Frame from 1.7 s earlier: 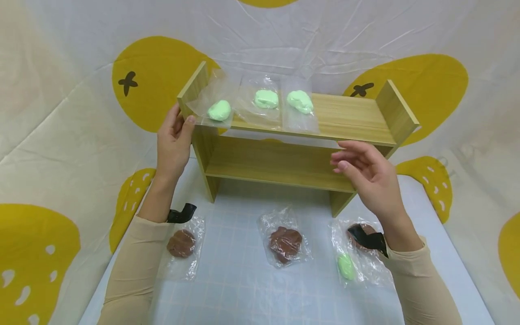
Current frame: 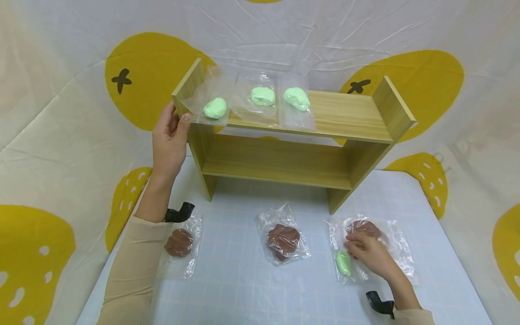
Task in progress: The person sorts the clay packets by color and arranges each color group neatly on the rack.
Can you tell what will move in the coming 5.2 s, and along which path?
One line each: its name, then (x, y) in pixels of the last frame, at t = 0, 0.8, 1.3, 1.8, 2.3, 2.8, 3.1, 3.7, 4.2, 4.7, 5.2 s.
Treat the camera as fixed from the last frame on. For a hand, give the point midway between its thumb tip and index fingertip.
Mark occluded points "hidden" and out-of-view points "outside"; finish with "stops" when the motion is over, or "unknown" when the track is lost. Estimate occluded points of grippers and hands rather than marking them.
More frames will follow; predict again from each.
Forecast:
green clay packet: (344, 262) (335, 261) (320, 256) (317, 254) (317, 254) (314, 255) (315, 255) (315, 252) (313, 246) (312, 235) (319, 230)
right hand: (347, 244) (338, 249) (325, 245) (329, 245) (329, 244) (324, 249) (322, 246) (320, 246) (319, 239) (320, 227) (326, 216)

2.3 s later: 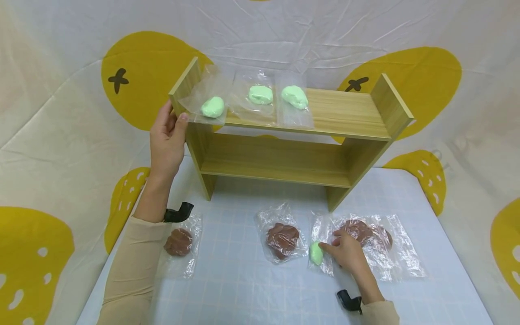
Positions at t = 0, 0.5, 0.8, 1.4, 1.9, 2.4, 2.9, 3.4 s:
green clay packet: (316, 253) (314, 253) (315, 254) (314, 250) (312, 244) (311, 234) (318, 229) (342, 182)
right hand: (328, 243) (324, 247) (322, 244) (319, 244) (318, 238) (319, 225) (325, 215) (353, 168)

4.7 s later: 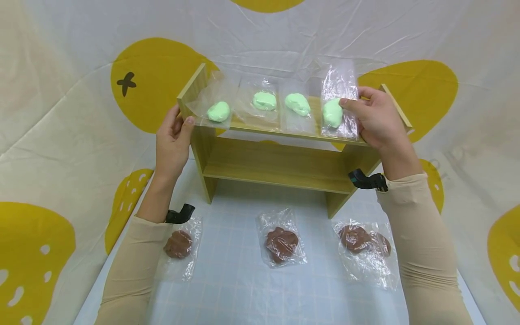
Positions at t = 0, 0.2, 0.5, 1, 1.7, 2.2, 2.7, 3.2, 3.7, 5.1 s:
right hand: (341, 97) (340, 97) (342, 95) (349, 91) (357, 99) (351, 145) (350, 183) (373, 197) (390, 204) (369, 233)

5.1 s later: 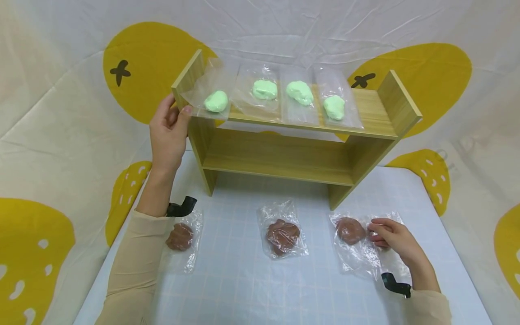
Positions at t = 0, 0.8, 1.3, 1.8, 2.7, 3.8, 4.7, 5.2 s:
brown clay packet: (350, 232) (336, 233) (337, 233) (337, 232) (331, 227) (306, 212) (263, 193) (236, 178)
right hand: (372, 227) (349, 229) (351, 229) (346, 232) (342, 228) (318, 217) (276, 196) (249, 181)

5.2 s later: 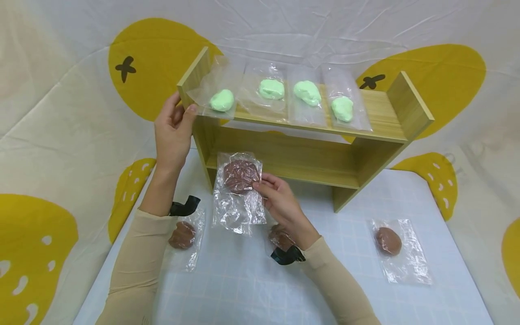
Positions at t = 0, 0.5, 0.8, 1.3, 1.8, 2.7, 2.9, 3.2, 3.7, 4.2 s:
brown clay packet: (241, 179) (231, 166) (232, 164) (232, 167) (231, 168) (236, 150) (236, 146) stops
right hand: (253, 182) (244, 167) (243, 166) (241, 180) (239, 183) (230, 180) (229, 178) (230, 173) (233, 177) (250, 189)

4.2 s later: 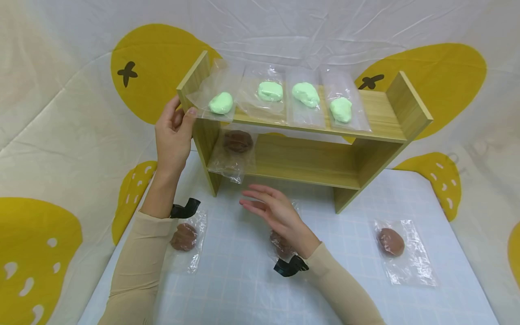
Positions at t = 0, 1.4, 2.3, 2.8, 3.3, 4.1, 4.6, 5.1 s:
brown clay packet: (392, 243) (392, 243) (392, 243) (393, 245) (387, 243) (373, 239) (359, 236) (352, 238)
right hand: (250, 190) (333, 218) (425, 233) (420, 244) (410, 243) (392, 236) (382, 232) (374, 234)

